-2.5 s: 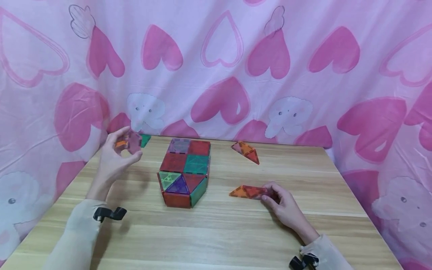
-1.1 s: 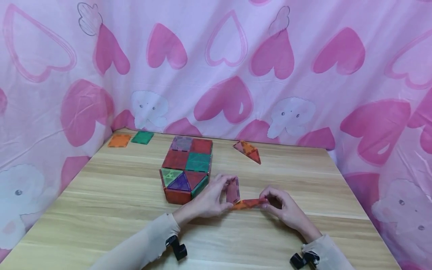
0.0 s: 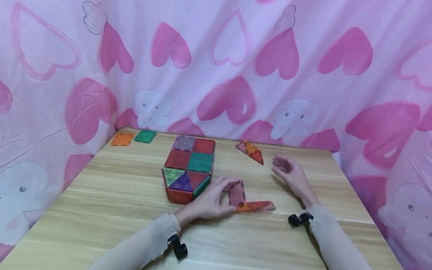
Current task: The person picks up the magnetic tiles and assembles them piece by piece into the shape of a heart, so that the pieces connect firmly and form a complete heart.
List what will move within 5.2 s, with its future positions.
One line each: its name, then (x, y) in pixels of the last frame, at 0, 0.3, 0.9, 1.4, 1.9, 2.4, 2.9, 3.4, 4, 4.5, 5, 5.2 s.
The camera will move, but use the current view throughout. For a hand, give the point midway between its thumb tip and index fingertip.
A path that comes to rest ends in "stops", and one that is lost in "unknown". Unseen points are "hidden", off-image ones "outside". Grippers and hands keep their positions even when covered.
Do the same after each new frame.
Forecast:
pink, orange and red trapezoid of triangle tiles: (250, 151) (250, 151) (251, 151) (253, 157) (256, 179) (257, 184) stops
green square magnetic tile: (145, 137) (145, 137) (145, 137) (145, 137) (145, 137) (145, 137) (145, 137) (145, 137) (145, 137) (146, 138) (149, 142) (150, 145)
left hand: (240, 195) (240, 195) (240, 195) (241, 195) (240, 195) (242, 195) (222, 154) (150, 124) (151, 146) stops
right hand: (276, 163) (267, 159) (263, 161) (268, 165) (271, 182) (269, 189) stops

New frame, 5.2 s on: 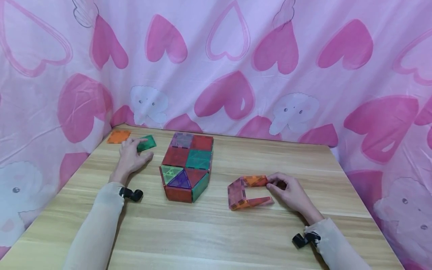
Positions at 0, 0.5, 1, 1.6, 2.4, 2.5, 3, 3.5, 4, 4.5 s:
green square magnetic tile: (146, 143) (149, 145) (144, 138) (192, 130) (258, 187) stops
left hand: (148, 146) (145, 145) (141, 137) (187, 131) (258, 189) (258, 188) (257, 187) (242, 155) (152, 107) (129, 127)

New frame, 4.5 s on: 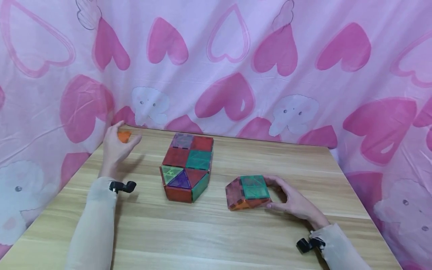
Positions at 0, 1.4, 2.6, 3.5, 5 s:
orange square magnetic tile: (123, 137) (134, 143) (170, 118) (260, 177) (268, 189)
left hand: (130, 127) (132, 147) (164, 118) (259, 173) (243, 191)

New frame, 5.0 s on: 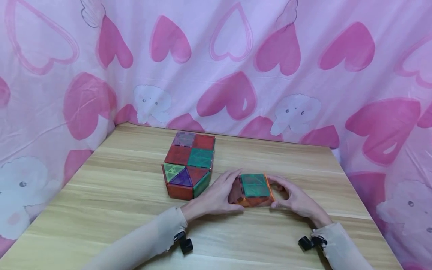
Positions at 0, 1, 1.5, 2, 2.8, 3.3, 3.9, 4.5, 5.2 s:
pinkish-purple square magnetic tile: (236, 191) (237, 188) (238, 192) (238, 193) (239, 192) (240, 187) (233, 181) (230, 179) (240, 161)
pink, orange and red trapezoid of triangle tiles: hidden (259, 177) (259, 182) (258, 181) (258, 180) (252, 168) (238, 160) (232, 158) (233, 147)
green square magnetic tile: (255, 185) (260, 194) (260, 199) (260, 198) (260, 196) (259, 181) (248, 167) (242, 163) hidden
large multicolored magnetic tile box: (189, 164) (189, 164) (189, 164) (189, 164) (189, 164) (189, 164) (191, 164) (198, 168) (208, 168)
left hand: (245, 190) (245, 187) (246, 188) (214, 148) (177, 144) (177, 144) (178, 144) (183, 141) (181, 152)
right hand: (269, 191) (271, 188) (271, 188) (272, 187) (271, 186) (267, 184) (246, 171) (241, 178) (238, 176)

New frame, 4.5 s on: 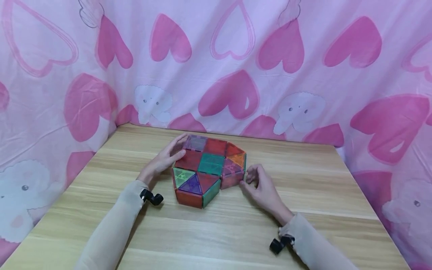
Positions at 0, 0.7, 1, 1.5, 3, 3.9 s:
pinkish-purple square magnetic tile: (232, 180) (242, 161) hidden hidden hidden hidden
pink, orange and red trapezoid of triangle tiles: (234, 158) (236, 147) (232, 142) (223, 141) (205, 136) (206, 143)
large multicolored magnetic tile box: (200, 170) (210, 170) (215, 169) (221, 170) (228, 158) (229, 164)
left hand: (185, 142) (183, 152) (181, 163) (186, 170) (197, 152) (197, 158)
right hand: (244, 179) (240, 177) (244, 184) (255, 176) (258, 165) (262, 168)

